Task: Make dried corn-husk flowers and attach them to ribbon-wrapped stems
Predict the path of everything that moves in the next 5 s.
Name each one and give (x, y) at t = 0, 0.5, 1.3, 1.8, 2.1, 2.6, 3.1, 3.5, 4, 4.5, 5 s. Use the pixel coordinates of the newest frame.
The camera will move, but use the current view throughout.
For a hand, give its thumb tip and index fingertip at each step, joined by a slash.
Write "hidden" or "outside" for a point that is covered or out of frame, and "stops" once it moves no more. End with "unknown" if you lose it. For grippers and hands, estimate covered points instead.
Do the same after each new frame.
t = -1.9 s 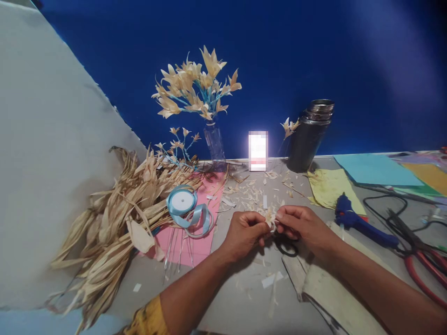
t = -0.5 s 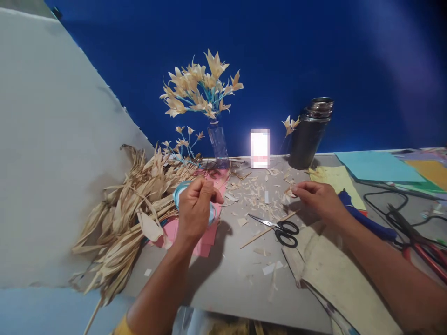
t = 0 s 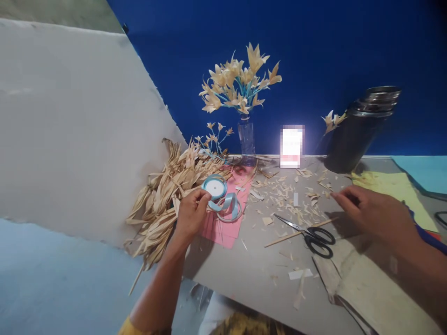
thin roll of white tape: (228, 208) (229, 203) (283, 238) (282, 247) (274, 240) (239, 208) (210, 181) (191, 162) (214, 163) (216, 166) (219, 167)
short piece of white tape: hidden hidden hidden hidden hidden (293, 240) (303, 225) (310, 213) (317, 201) (316, 203) (299, 210)
left hand: (212, 195)/(213, 200) (230, 212)/(230, 216) (291, 237)/(288, 242) (291, 240)/(289, 239) (281, 230)/(277, 232) (285, 239)/(286, 250) (268, 218)/(271, 224) (198, 164)/(193, 147) (217, 167)/(219, 162) (223, 173)/(225, 170) (304, 207)/(298, 212)
right hand: (332, 197)/(338, 207) (318, 242)/(322, 242) (307, 219)/(305, 225) (312, 216)/(317, 227) (314, 213)/(304, 210) (303, 239)/(295, 241) (359, 185)/(361, 193) unknown

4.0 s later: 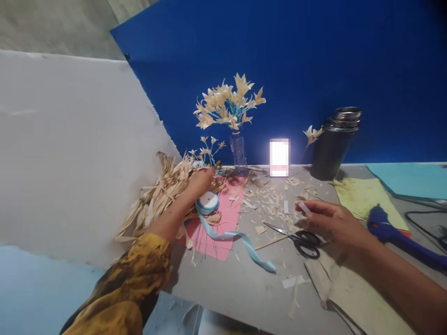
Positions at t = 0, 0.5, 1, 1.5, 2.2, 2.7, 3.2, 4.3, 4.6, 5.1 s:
short piece of white tape: (304, 207) (303, 210) (288, 216) (290, 215) (289, 215) (293, 218) (290, 223) (295, 219) (301, 210) (313, 196)
white tape backing strip: hidden hidden hidden hidden hidden hidden hidden hidden (289, 221) (280, 213)
left hand: (211, 179)/(213, 173) (216, 184)/(218, 181) (291, 213)/(287, 219) (286, 219)/(282, 222) (282, 221)/(277, 225) (279, 219)/(285, 221) (289, 225)/(284, 231) (286, 223)/(283, 232) (285, 222)/(282, 233) (279, 216)/(274, 225)
right hand: (300, 211)/(295, 206) (299, 213)/(293, 206) (302, 227)/(282, 207) (302, 231)/(278, 212) (299, 222)/(289, 209) (299, 221)/(290, 211) (298, 225)/(288, 216) (309, 202)/(308, 204) (307, 201)/(308, 204) (325, 190)/(325, 193)

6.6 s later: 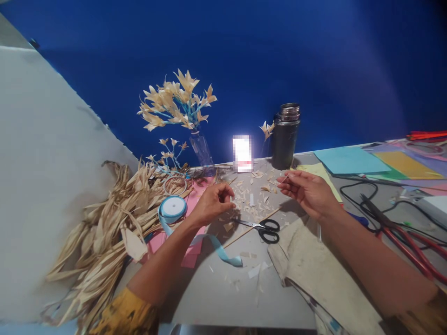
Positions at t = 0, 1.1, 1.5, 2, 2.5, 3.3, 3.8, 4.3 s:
short piece of white tape: (285, 179) (287, 177) (287, 179) (288, 177) (286, 175) (271, 185) stops
left hand: (234, 206)/(233, 199) (242, 198)/(248, 199) (242, 203)/(250, 210) (260, 190)/(260, 187) (255, 184)/(258, 188) (255, 190)/(258, 195) (259, 192)/(255, 181) (269, 195)/(261, 196)
right hand: (286, 174)/(286, 175) (286, 173)/(287, 172) (284, 173)/(287, 173) (284, 173)/(287, 175) (283, 176)/(287, 173) (267, 191)/(273, 181) stops

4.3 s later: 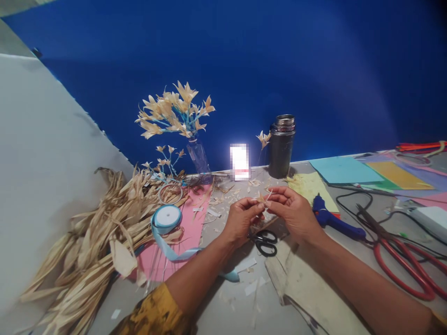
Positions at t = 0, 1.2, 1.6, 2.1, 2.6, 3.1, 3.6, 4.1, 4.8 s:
small corn-husk flower: (262, 201) (250, 193) (249, 194) (246, 195) (249, 201) (246, 196) (240, 199) (243, 198) (247, 198)
left hand: (267, 205)/(259, 206) (252, 197)/(257, 204) (254, 196)/(256, 208) (254, 197)/(250, 206) (257, 205)/(246, 206) (255, 201)/(251, 202) (256, 208)/(245, 206) (257, 206)/(252, 202) (259, 203)/(253, 203)
right hand: (265, 202)/(270, 191) (258, 213)/(255, 195) (257, 216)/(254, 192) (255, 219)/(253, 195) (253, 223)/(254, 198) (254, 225)/(251, 203) (255, 228)/(247, 203) (257, 215)/(251, 200) (264, 209)/(254, 199)

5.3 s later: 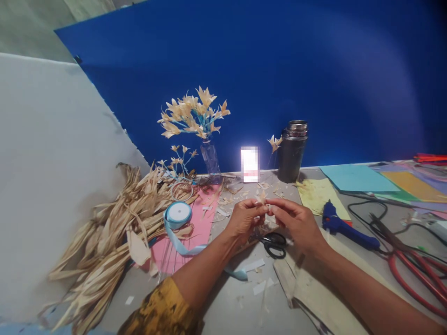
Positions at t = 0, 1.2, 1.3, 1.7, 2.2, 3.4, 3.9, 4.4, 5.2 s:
small corn-husk flower: (263, 199) (268, 210) (269, 213) (271, 209) (276, 206) (273, 215) (267, 203) (269, 207) (270, 208)
left hand: (273, 208)/(263, 209) (270, 211)/(261, 213) (269, 213)/(262, 214) (275, 216)/(266, 210) (269, 206)/(270, 210) (276, 215)/(270, 217) (271, 209)/(265, 212) stops
right hand: (271, 207)/(266, 201) (271, 211)/(269, 210) (273, 209)/(270, 210) (275, 202)/(276, 212) (279, 201)/(284, 213) (274, 213)/(278, 223) (273, 209)/(276, 214) (272, 214)/(272, 214) (280, 211)/(274, 212)

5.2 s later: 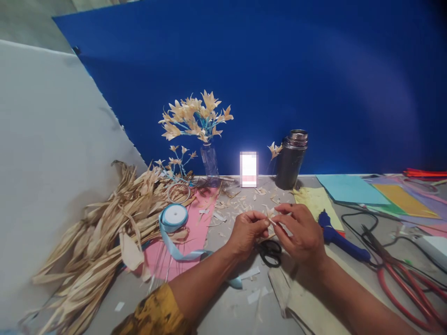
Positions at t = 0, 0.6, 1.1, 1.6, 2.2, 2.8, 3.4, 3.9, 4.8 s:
small corn-husk flower: (269, 217) (265, 211) (266, 214) (267, 211) (271, 220) (224, 188) (247, 207) (239, 203) (276, 237)
left hand: (273, 223)/(265, 221) (271, 219)/(263, 219) (270, 220)/(265, 218) (268, 218)/(263, 215) (268, 223)/(267, 218) (231, 194)/(222, 192) (250, 218)/(244, 214) (248, 216)/(238, 212) (285, 251)/(279, 246)
right hand: (278, 220)/(272, 222) (283, 216)/(277, 215) (273, 220)/(274, 231) (277, 209)/(278, 222) (275, 219)/(280, 228) (271, 218)/(274, 227) (253, 227)/(248, 222) unknown

